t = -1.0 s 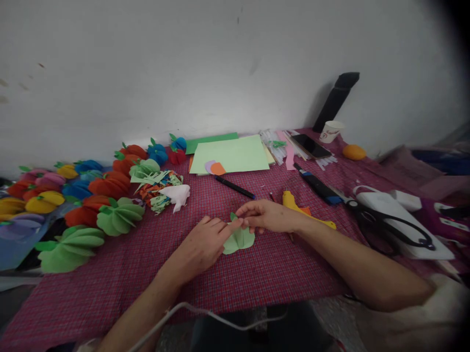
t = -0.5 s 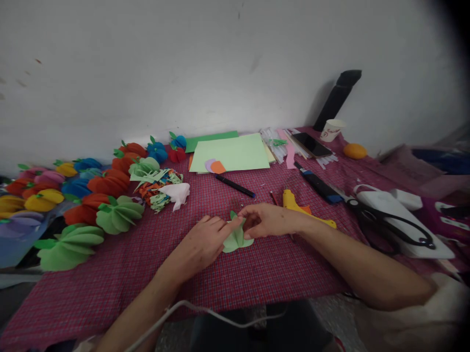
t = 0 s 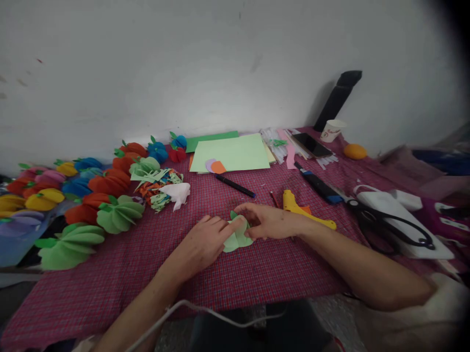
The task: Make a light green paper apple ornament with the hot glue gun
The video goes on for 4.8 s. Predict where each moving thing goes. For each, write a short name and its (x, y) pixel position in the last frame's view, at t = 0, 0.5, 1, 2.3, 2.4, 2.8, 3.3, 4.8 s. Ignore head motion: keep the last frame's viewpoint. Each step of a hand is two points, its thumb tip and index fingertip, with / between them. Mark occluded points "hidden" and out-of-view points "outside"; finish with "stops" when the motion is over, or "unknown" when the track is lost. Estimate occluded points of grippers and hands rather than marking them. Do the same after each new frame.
left hand: (223, 241)/(243, 222) (224, 240)/(245, 227) (226, 242)/(242, 235) (225, 240)/(225, 242) (224, 240)/(225, 242) (222, 240)/(224, 241) (223, 241)/(223, 242) (223, 240)/(239, 213)
right hand: (249, 235)/(234, 216) (245, 236)/(235, 217) (240, 238)/(232, 211) (237, 217)/(236, 207) (237, 217)/(234, 208) (237, 221)/(235, 206) (246, 247)/(235, 209) (241, 230)/(244, 210)

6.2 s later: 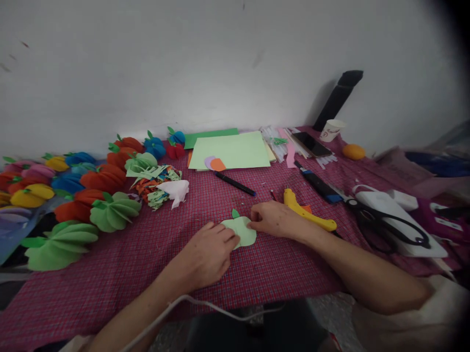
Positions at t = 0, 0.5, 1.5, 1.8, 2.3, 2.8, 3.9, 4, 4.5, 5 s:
yellow hot glue gun: (297, 206) (297, 206) (296, 211) (296, 211) (298, 210) (278, 206) (259, 208) (259, 209) (258, 209) (254, 210)
right hand: (250, 224)/(255, 225) (250, 224)/(255, 225) (317, 227)/(299, 207) (311, 225)/(298, 205) (311, 224)/(300, 207) (275, 228)/(268, 222) (260, 225)/(255, 223) (261, 225)/(255, 224) (260, 225)/(261, 228) (255, 227)/(258, 230)

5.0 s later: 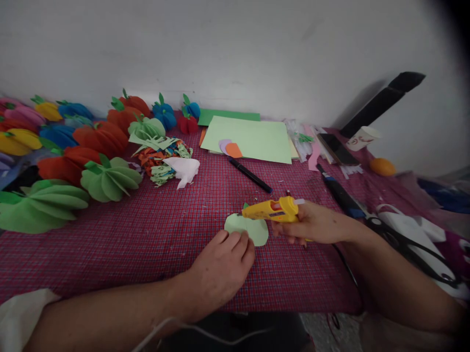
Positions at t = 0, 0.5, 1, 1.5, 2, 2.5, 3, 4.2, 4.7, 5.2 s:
yellow hot glue gun: (275, 209) (272, 211) (275, 208) (275, 210) (280, 209) (275, 209) (279, 208) (326, 204) (314, 206) (317, 208)
right hand: (274, 229)/(273, 231) (273, 231)/(272, 233) (274, 229)/(276, 231) (274, 231)/(275, 233) (278, 228)/(275, 231) (274, 230)/(271, 232) (277, 228)/(274, 230) (307, 226)/(305, 220) (306, 222)/(309, 205) (317, 131)/(311, 132)

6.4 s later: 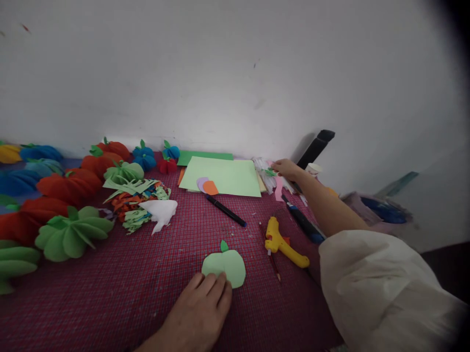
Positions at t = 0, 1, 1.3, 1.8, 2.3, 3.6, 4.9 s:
small green paper stem: hidden (219, 260) (213, 262) (211, 260) (214, 258) (223, 248) (223, 255)
left hand: (224, 301)/(232, 287) (216, 257)/(218, 257) (211, 251)/(208, 242) (211, 255)/(211, 251) (208, 253)/(207, 242) (215, 261)/(223, 261) (218, 257)/(217, 245)
right hand: (269, 167)/(269, 167) (237, 248)/(233, 254) (232, 260)/(225, 262) (216, 267)/(213, 273) (216, 265)/(219, 269) (226, 239)/(223, 238) (220, 259)/(215, 238)

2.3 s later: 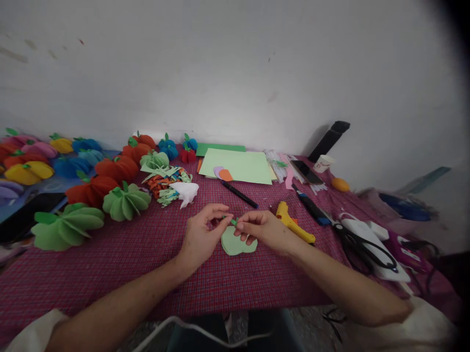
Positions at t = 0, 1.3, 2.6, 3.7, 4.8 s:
left hand: (229, 218)/(228, 210) (234, 225)/(240, 226) (236, 223)/(235, 215) (233, 225)/(231, 215) (234, 232)/(234, 232)
right hand: (236, 225)/(237, 231) (243, 209)/(240, 209) (238, 224)/(234, 208) (235, 219)/(235, 218) (238, 221)/(238, 218)

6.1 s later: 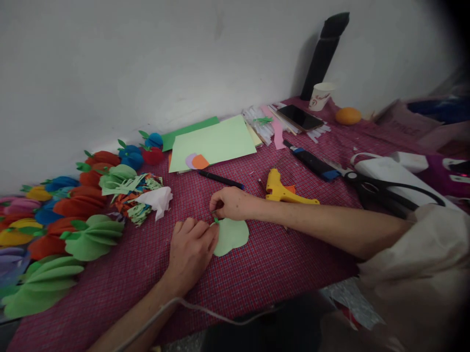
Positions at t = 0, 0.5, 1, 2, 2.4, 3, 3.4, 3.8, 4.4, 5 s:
yellow hot glue gun: (281, 191) (281, 191) (281, 191) (281, 191) (281, 191) (281, 191) (281, 191) (277, 191) (279, 188) (296, 183)
small green paper stem: (216, 220) (216, 220) (216, 221) (216, 221) (217, 221) (213, 219) (209, 228) stops
left hand: (216, 230)/(217, 231) (216, 230)/(217, 230) (219, 234)/(219, 229) (210, 241)/(218, 225) (214, 246)/(221, 230) (213, 246)/(220, 236) (193, 228)/(201, 229) (203, 236)/(218, 227) (199, 238)/(219, 222) (200, 236)/(218, 222)
right hand: (216, 215)/(212, 213) (216, 214)/(212, 213) (216, 214)/(213, 213) (215, 215)/(212, 212) (216, 215)/(213, 213) (213, 205)/(213, 204) (264, 196)/(262, 197) (288, 219)/(276, 213) (290, 208)/(280, 190) (299, 205)/(289, 193)

